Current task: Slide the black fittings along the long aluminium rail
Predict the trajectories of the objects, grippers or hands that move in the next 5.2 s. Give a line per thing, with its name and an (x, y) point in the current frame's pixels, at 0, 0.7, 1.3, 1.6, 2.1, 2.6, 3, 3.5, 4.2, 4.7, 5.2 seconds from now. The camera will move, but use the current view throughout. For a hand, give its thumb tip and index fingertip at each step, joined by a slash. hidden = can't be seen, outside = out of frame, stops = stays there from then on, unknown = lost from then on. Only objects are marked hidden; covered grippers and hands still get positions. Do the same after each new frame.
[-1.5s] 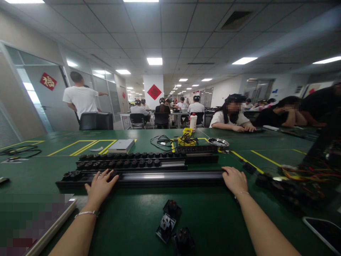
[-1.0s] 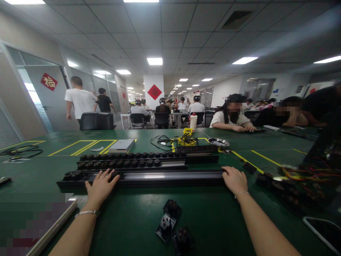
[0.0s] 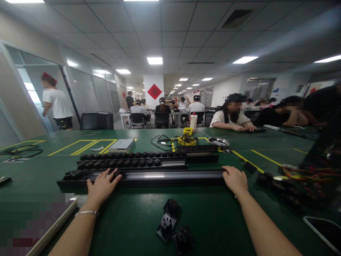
black plastic fitting: (119, 175) (121, 174) (124, 174) (126, 175) (127, 175) (130, 174) (130, 174) (131, 174) (133, 174) stops
left hand: (118, 177)/(117, 169) (120, 177)/(118, 169) (120, 177)/(119, 169) (122, 178)/(122, 170) (123, 178)/(123, 169) (126, 178)/(125, 170) (126, 178)/(126, 170) (128, 178)/(127, 170) (130, 178)/(129, 170) (133, 179)/(131, 170) (132, 177)/(130, 170)

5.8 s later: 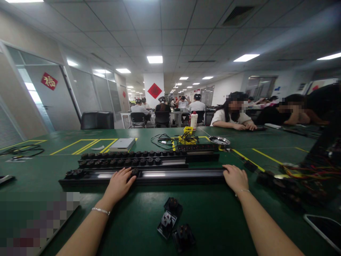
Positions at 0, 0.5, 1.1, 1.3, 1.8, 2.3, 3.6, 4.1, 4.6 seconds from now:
black plastic fitting: (137, 173) (138, 173) (140, 173) (140, 173) (141, 173) (143, 173) (147, 173) stops
left hand: (135, 177)/(133, 172) (137, 177)/(135, 172) (139, 179)/(137, 172) (139, 180)/(138, 172) (141, 181)/(138, 172) (143, 182)/(140, 171) (146, 183)/(144, 171) (144, 183)/(144, 174) (145, 184)/(146, 173)

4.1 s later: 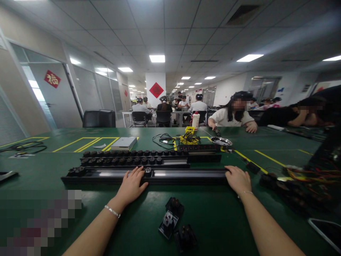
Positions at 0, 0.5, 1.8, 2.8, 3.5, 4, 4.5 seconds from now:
black plastic fitting: (149, 172) (150, 172) (152, 172) (155, 172) (158, 172) stops
left hand: (146, 183)/(145, 173) (146, 184)/(147, 172) (148, 182)/(149, 172) (149, 183)/(151, 174) (151, 184)/(154, 173) (155, 186)/(155, 174) (155, 184)/(155, 174)
right hand: (229, 172)/(225, 168) (228, 172)/(225, 167) (223, 168)/(220, 169) (221, 171)/(218, 168) (218, 171)/(214, 168) (202, 172)/(201, 168) (197, 175)/(196, 168)

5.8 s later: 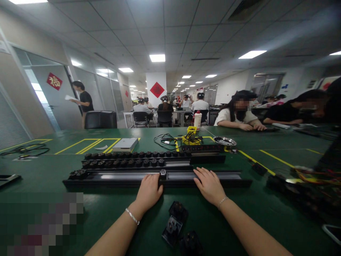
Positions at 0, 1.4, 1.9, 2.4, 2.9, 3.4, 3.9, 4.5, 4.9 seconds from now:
black plastic fitting: (163, 174) (169, 175) (170, 174) (171, 174) (172, 174) (174, 174) (175, 174) (176, 174) (181, 174)
right hand: (196, 178)/(194, 171) (196, 178)/(194, 171) (181, 189)/(174, 179) (182, 188)/(174, 178) (183, 186)/(175, 179) (185, 186)/(178, 179) (185, 185)/(178, 179) (186, 185)/(179, 179) (190, 185)/(184, 179)

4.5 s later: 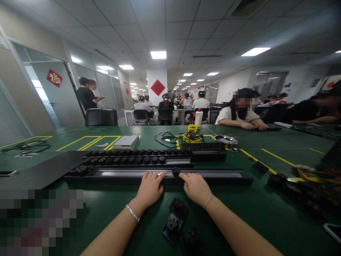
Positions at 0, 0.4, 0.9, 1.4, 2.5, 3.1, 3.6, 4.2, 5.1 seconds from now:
black plastic fitting: (176, 171) (181, 171) (182, 172) (182, 171) (188, 172) (192, 172) (196, 172) stops
right hand: (186, 182)/(179, 176) (190, 182)/(184, 177) (191, 182)/(185, 178) (190, 182)/(187, 179) (194, 181)/(193, 179) (196, 179)/(197, 180) (199, 175)/(202, 181) (198, 173)/(202, 180) (194, 172)/(194, 170)

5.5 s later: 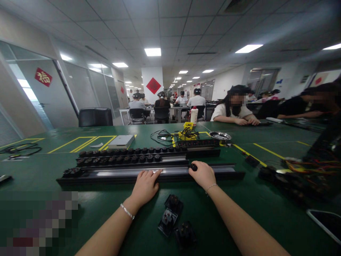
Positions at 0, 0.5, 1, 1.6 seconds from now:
black plastic fitting: (193, 168) (197, 166) (199, 166) (202, 165)
right hand: (192, 169)/(191, 166) (194, 168)/(196, 162) (197, 168)/(199, 161) (199, 168)/(200, 161)

